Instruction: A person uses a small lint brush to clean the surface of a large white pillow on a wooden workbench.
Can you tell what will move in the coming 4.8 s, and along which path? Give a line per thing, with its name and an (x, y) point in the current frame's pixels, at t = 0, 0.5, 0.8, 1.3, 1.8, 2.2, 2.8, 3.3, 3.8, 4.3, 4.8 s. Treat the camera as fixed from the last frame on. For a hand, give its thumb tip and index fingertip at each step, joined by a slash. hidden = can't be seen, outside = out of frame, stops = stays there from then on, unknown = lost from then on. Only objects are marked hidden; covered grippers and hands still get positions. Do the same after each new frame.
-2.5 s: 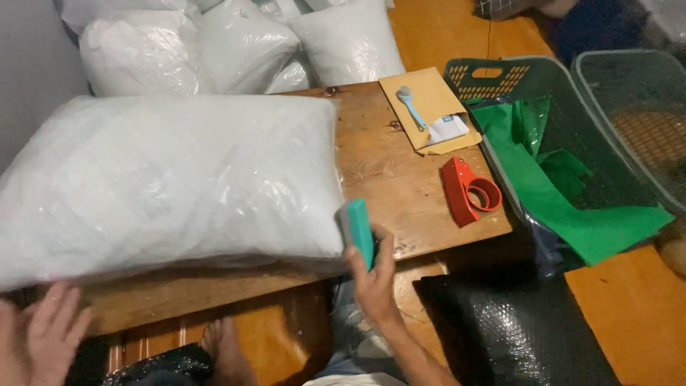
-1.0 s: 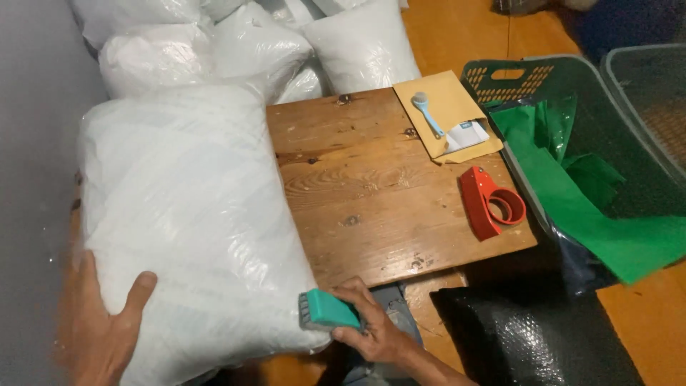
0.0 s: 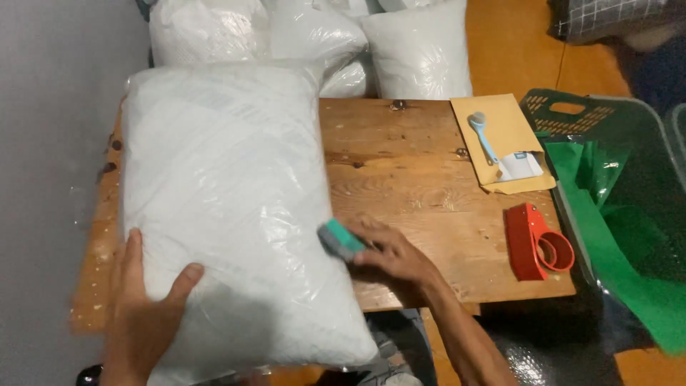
large white pillow in clear plastic: (230, 214) (240, 219) (215, 216) (364, 199) (372, 187) (339, 187) (315, 222) (305, 209) (312, 203) (311, 204) (325, 202)
teal lint brush: (341, 239) (380, 319) (377, 296) (520, 318) (462, 271) (469, 215) (388, 208) (458, 169) (397, 216) (490, 214) (321, 270)
left hand: (196, 266)/(133, 232) (166, 284)/(135, 293) (154, 328)/(117, 317) (498, 296)/(503, 248) (270, 87)/(206, 115) (236, 184)/(222, 220) (201, 319)/(188, 286) (253, 257)/(218, 211) (261, 266)/(216, 210) (266, 262)/(220, 207) (261, 260)/(220, 203)
right hand: (357, 258)/(338, 225) (390, 343)/(388, 301) (381, 318)/(384, 282) (528, 335)/(513, 302) (456, 292)/(472, 271) (469, 230)/(482, 207) (374, 226)/(419, 196) (447, 184)/(451, 155) (379, 241)/(394, 208) (483, 227)/(496, 199) (325, 294)/(316, 282)

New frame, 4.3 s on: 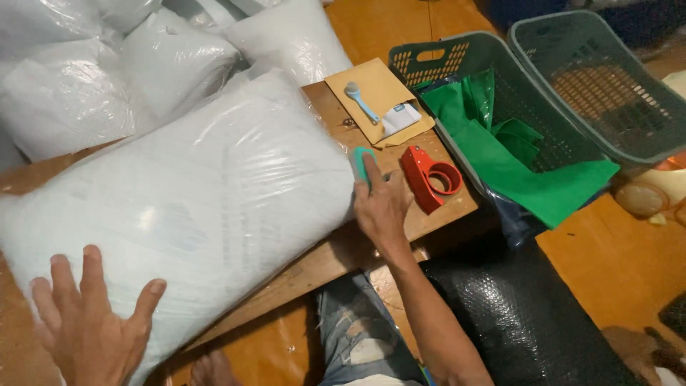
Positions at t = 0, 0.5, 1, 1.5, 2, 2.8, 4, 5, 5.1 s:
large white pillow in clear plastic: (182, 214) (194, 208) (193, 214) (177, 218) (185, 209) (167, 225) (165, 228) stops
teal lint brush: (364, 166) (221, 272) (305, 230) (351, 183) (266, 209) (308, 112) (293, 93) (66, 215) (134, 141)
left hand: (160, 285)/(92, 251) (151, 285)/(86, 247) (136, 267)/(83, 240) (141, 276)/(78, 244) (151, 276)/(82, 244) (183, 308)/(101, 270) (181, 256)/(73, 226) (209, 283)/(85, 251) (214, 282)/(87, 249)
right hand: (361, 179)/(367, 151) (239, 294)/(213, 284) (295, 243)/(324, 219) (345, 200)/(373, 170) (266, 233)/(277, 195) (307, 125)/(303, 101) (305, 100)/(296, 89) (91, 228)/(67, 200) (151, 163)/(125, 135)

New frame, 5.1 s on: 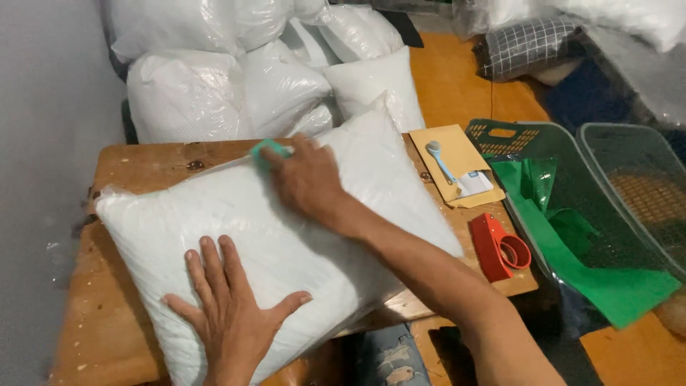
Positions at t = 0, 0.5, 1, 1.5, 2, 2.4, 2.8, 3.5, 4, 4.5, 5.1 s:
large white pillow in clear plastic: (279, 236) (284, 236) (284, 240) (284, 240) (285, 244) (283, 241) (281, 235) (297, 252) (311, 221) (307, 230) (303, 232)
teal lint brush: (269, 153) (213, 163) (373, 101) (302, 158) (350, 151) (391, 159) (400, 196) (317, 378) (337, 325) (392, 184) (357, 164)
left hand: (310, 297)/(219, 240) (312, 300)/(222, 246) (312, 299)/(221, 242) (308, 294)/(221, 238) (305, 290)/(216, 238) (306, 290)/(218, 237) (206, 284)/(112, 292) (232, 324)/(201, 310) (260, 304)/(230, 306) (258, 314)/(234, 313) (254, 328)/(256, 309)
right hand: (276, 174)/(264, 146) (220, 184)/(211, 167) (380, 110)/(378, 98) (312, 182)/(294, 154) (347, 172)/(348, 143) (386, 181)/(387, 153) (398, 217)/(408, 187) outside/(320, 370) (340, 349)/(345, 313) (392, 200)/(405, 171) (362, 183)/(361, 150)

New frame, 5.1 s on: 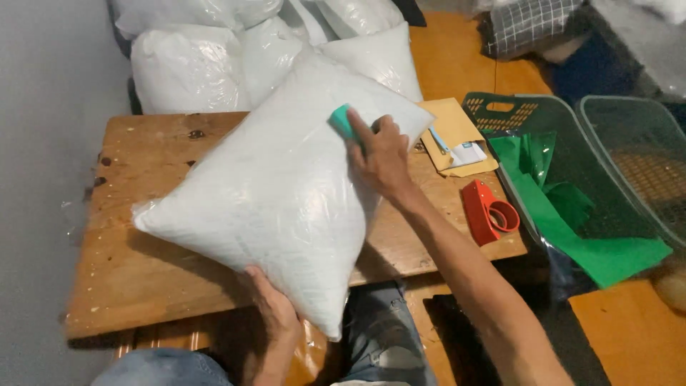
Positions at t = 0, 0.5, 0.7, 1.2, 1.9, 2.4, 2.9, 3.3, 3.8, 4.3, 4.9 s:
teal lint brush: (345, 122) (265, 228) (258, 201) (341, 104) (216, 229) (224, 172) (205, 181) (270, 93) (184, 201) (331, 334) (221, 281)
left hand: (246, 269)/(251, 260) (256, 269)/(242, 253) (252, 270)/(241, 260) (273, 253)/(245, 245) (296, 265)/(250, 247) (312, 266)/(260, 246) (314, 268)/(257, 250) (318, 271)/(251, 251) (300, 266)/(242, 243) (216, 281)/(231, 245) (188, 296)/(238, 251)
right hand: (350, 141)/(350, 109) (276, 247)/(258, 218) (269, 217)/(256, 191) (338, 119)/(342, 90) (232, 249)/(206, 225) (251, 192)/(219, 168) (219, 196)/(197, 179) (281, 99)/(281, 89) (222, 202)/(174, 176) (353, 326)/(321, 323) (241, 285)/(215, 267)

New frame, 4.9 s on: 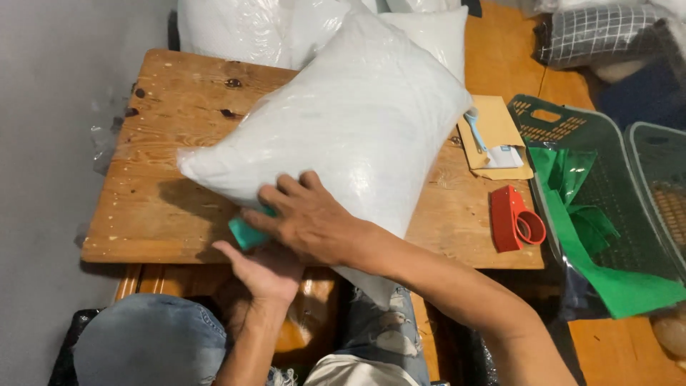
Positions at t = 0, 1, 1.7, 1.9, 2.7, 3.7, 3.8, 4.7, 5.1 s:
large white pillow in clear plastic: (341, 150) (348, 147) (352, 146) (351, 146) (363, 139) (377, 130) (381, 133) (365, 130) (370, 129)
teal lint brush: (250, 231) (375, 339) (380, 313) (400, 203) (397, 243) (471, 202) (424, 220) (398, 187) (328, 262)
left hand: (214, 238)/(265, 205) (286, 236)/(313, 214) (320, 239)/(332, 221) (320, 233)/(335, 217) (325, 228)/(341, 212) (356, 264)/(341, 238) (348, 257)/(349, 236) (339, 230)/(358, 221) (299, 244)/(344, 237)
right hand: (268, 238)/(247, 216) (386, 330)/(367, 331) (404, 327)/(369, 289) (403, 224)/(404, 186) (396, 262)/(398, 225) (463, 214)/(488, 195) (422, 236)/(443, 212) (400, 205)/(412, 173) (351, 271)/(337, 239)

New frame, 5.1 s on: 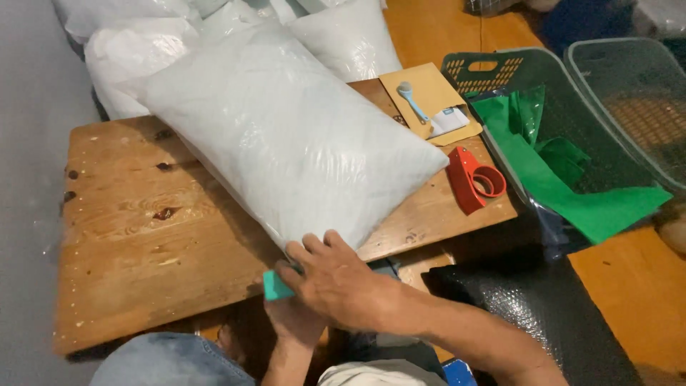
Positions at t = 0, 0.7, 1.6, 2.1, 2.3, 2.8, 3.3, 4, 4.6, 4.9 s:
large white pillow in clear plastic: (295, 139) (292, 136) (294, 145) (289, 143) (291, 137) (291, 144) (286, 141) (285, 135) (282, 145) (275, 143)
teal lint brush: (279, 284) (329, 300) (322, 325) (302, 203) (294, 303) (330, 195) (409, 153) (416, 184) (340, 264) (292, 304)
left hand: (260, 272)/(305, 251) (251, 263)/(311, 242) (248, 277)/(304, 250) (247, 269)/(306, 243) (248, 277)/(297, 276) (247, 262)/(305, 245) (290, 248)/(309, 232) (289, 247)/(312, 229) (267, 250)/(305, 230) (251, 270)/(304, 248)
right hand: (306, 286)/(282, 259) (361, 306)/(328, 282) (344, 324)/(311, 312) (318, 214)/(308, 186) (325, 310)/(287, 284) (338, 214)/(345, 179) (409, 167)/(426, 139) (403, 201)/(425, 183) (339, 285)/(352, 260) (308, 316)/(295, 288)

